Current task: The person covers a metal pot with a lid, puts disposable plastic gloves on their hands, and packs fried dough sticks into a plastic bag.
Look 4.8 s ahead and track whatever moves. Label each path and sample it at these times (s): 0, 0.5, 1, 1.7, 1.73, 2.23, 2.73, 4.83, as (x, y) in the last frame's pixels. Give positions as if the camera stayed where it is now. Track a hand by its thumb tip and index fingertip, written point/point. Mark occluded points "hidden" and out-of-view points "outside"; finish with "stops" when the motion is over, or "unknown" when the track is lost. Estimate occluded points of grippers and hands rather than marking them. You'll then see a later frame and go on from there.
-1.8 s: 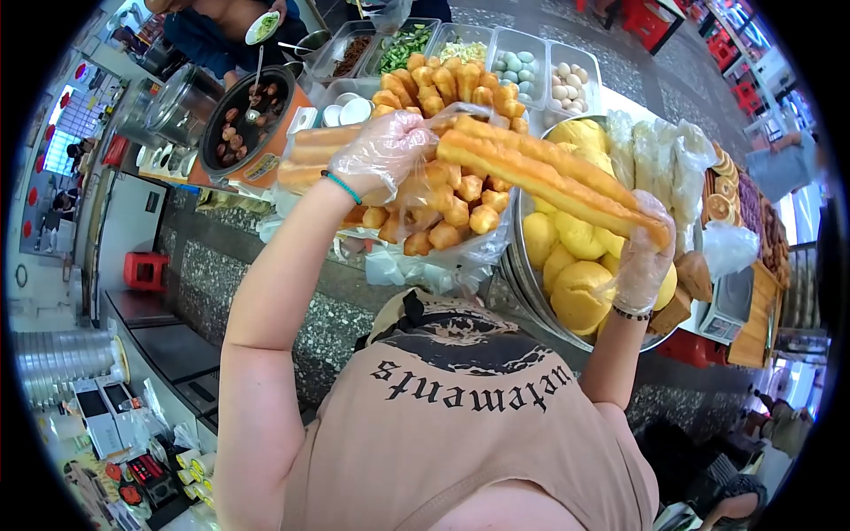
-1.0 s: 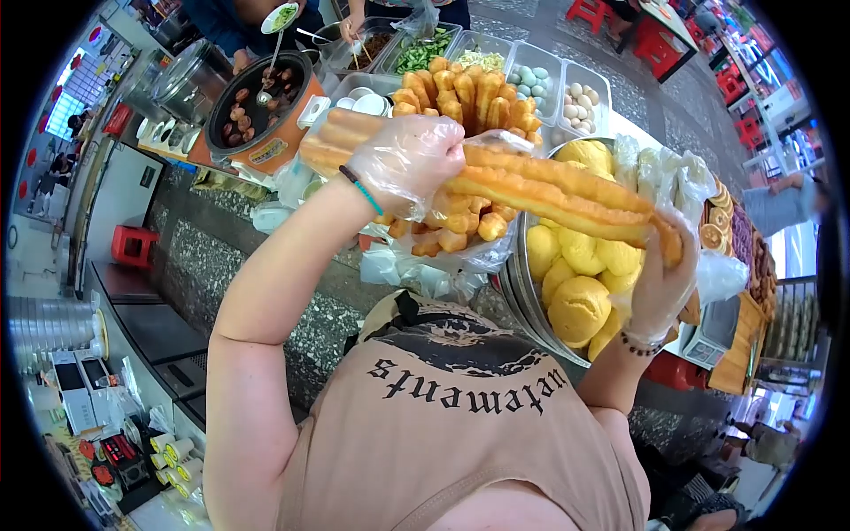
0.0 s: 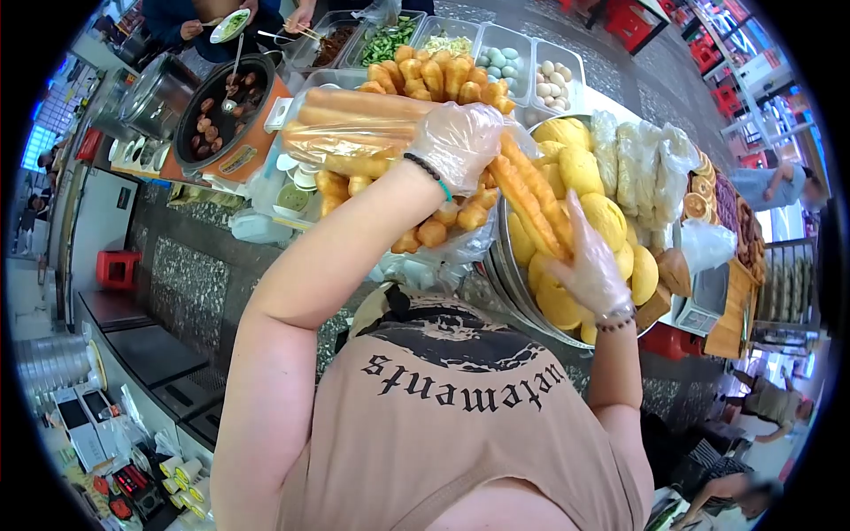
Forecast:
clear plastic bag of fried dough sticks: (361, 127) (370, 134) (356, 133) (331, 130) (330, 130) (342, 130) (360, 133) (578, 40)
long fried dough stick: (529, 196) (509, 171) (494, 151) hidden hidden hidden hidden hidden
left hand: (476, 149)/(487, 133) (489, 161)/(493, 143) (473, 144)/(476, 134) (459, 135)/(466, 120) (459, 137)/(465, 123) (426, 150)/(410, 153) (415, 191)/(401, 191) (305, 123)/(288, 65)
right hand: (550, 258)/(571, 200) (524, 194)/(514, 137) (493, 179)/(505, 133) (460, 146)/(450, 129) (459, 150)/(449, 133) (466, 139)/(483, 94) (461, 116)/(461, 108) outside

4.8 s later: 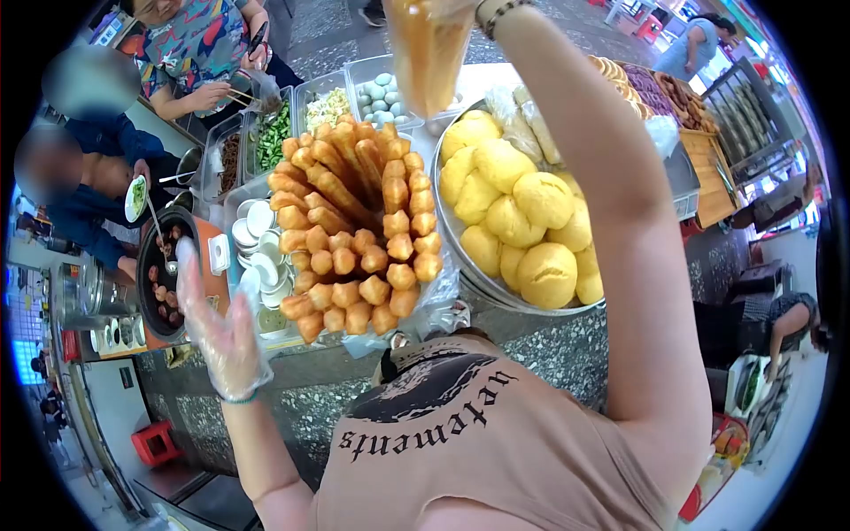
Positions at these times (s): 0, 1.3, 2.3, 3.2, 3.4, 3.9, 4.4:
clear plastic bag of fried dough sticks: (428, 50) (469, 84) (481, 87) stops
left hand: (241, 299)/(195, 260) (330, 304)/(298, 277) (497, 240)/(506, 217) (448, 213)/(455, 188) (497, 315)/(511, 311) (479, 242)/(455, 177) (444, 238)/(463, 165)
right hand: outside (498, 52)/(497, 46) (475, 267)/(446, 211) (505, 302)/(492, 303) (464, 332)/(450, 316) (425, 353)/(419, 227) (511, 333)/(489, 326)

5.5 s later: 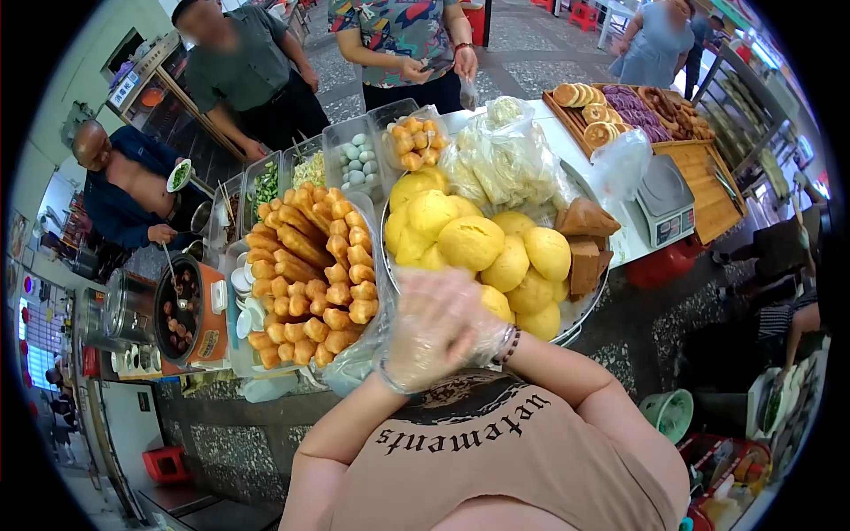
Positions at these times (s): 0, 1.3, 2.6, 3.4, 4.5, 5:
left hand: (470, 327)/(471, 287) (422, 308)/(388, 257) (388, 287)/(383, 257) (304, 273)/(310, 244) (309, 389)/(278, 367) (279, 394)/(251, 375)
right hand: (433, 308)/(410, 268) (416, 347)/(400, 279) (381, 367)/(371, 294) (385, 387)/(385, 385) (293, 235)/(292, 222) (271, 244)/(267, 227)

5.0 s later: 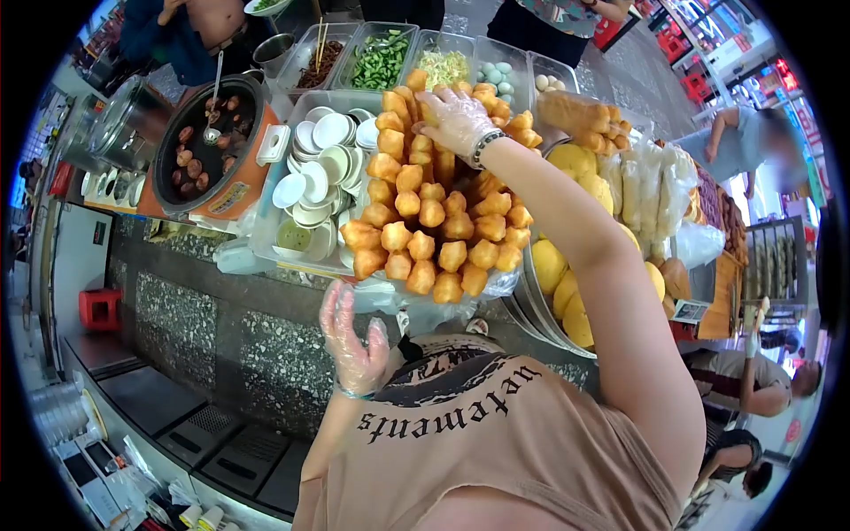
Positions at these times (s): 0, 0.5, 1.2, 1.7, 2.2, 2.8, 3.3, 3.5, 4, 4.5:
thin clear plastic bag: hidden hidden hidden hidden (453, 340) (485, 331) (483, 337) (469, 329) (475, 322) (475, 322)
left hand: (374, 326)/(350, 291) (377, 301)/(356, 259) (399, 329)/(392, 322) (450, 306)/(438, 298) (459, 352)/(460, 345) (475, 357)/(455, 347) (494, 354)/(488, 350) (481, 335)/(480, 330) (443, 332)/(443, 328) (413, 304)/(416, 297)
right hand: (427, 123)/(427, 100) (433, 138)/(427, 117) (555, 288)/(536, 260) (493, 357)/(492, 352) (478, 355)/(475, 358) (511, 340)/(509, 347) (510, 357)/(514, 348) (511, 377)/(512, 345) (460, 123)/(475, 95) (446, 125)/(457, 91)

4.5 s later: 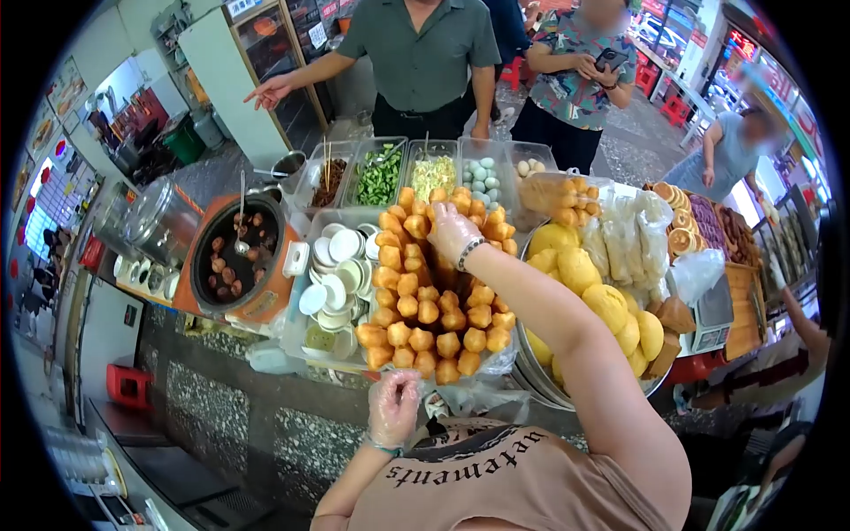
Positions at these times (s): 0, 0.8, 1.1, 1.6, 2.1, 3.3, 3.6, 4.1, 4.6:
thin clear plastic bag: (481, 400) (481, 400) (486, 399) (499, 452) (535, 446) (605, 298) (619, 303) (620, 308) (642, 317)
left hand: (412, 383)/(414, 378) (472, 413)/(464, 414) (501, 414)/(490, 420) (493, 420)/(493, 418) (481, 393)/(485, 399) (572, 296)/(574, 290) (598, 310)/(600, 301) (558, 301)/(547, 284) (635, 381)/(630, 372)
right hand: (432, 235)/(436, 203) (549, 402)/(534, 378) (511, 406)/(511, 389) (514, 447)/(513, 449) (565, 447)/(566, 445) (609, 305)/(613, 294) (599, 322)/(597, 312) (676, 291)/(668, 288) (635, 283)/(642, 263)

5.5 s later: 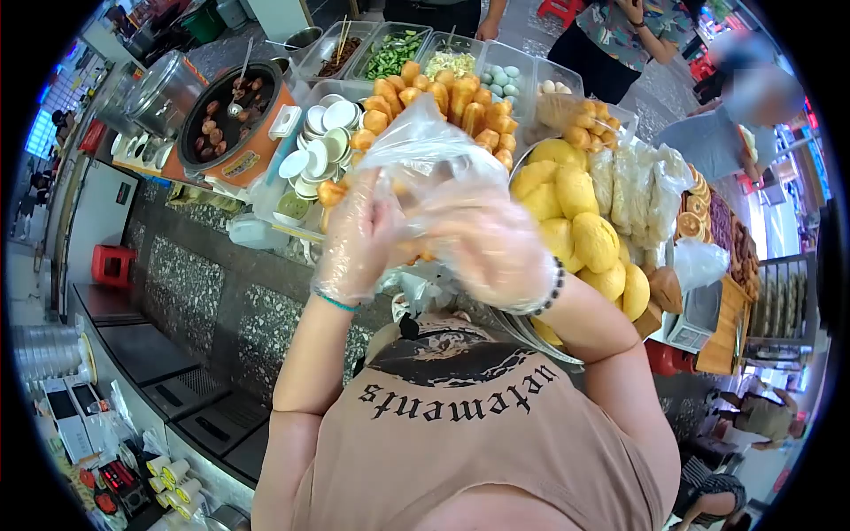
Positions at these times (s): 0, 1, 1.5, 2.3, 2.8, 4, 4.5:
thin clear plastic bag: (428, 153) (328, 212) (341, 168) (421, 129) (474, 154) (390, 181) (392, 182)
long fried dough stick: hidden (429, 121) (476, 95) (532, 173) (539, 184) (411, 181) (401, 180)
left hand: (381, 209)/(381, 170) (278, 256)/(273, 226) (312, 197)/(305, 153) (472, 150)/(490, 99) (497, 191)/(496, 174) (440, 245)/(433, 252) (447, 243)/(442, 238)
right hand: (447, 239)/(438, 229) (424, 144)/(435, 111) (518, 96)/(532, 71) (555, 204)/(591, 185) (551, 217)/(582, 206) (467, 211)/(474, 195) (432, 102)/(413, 80)

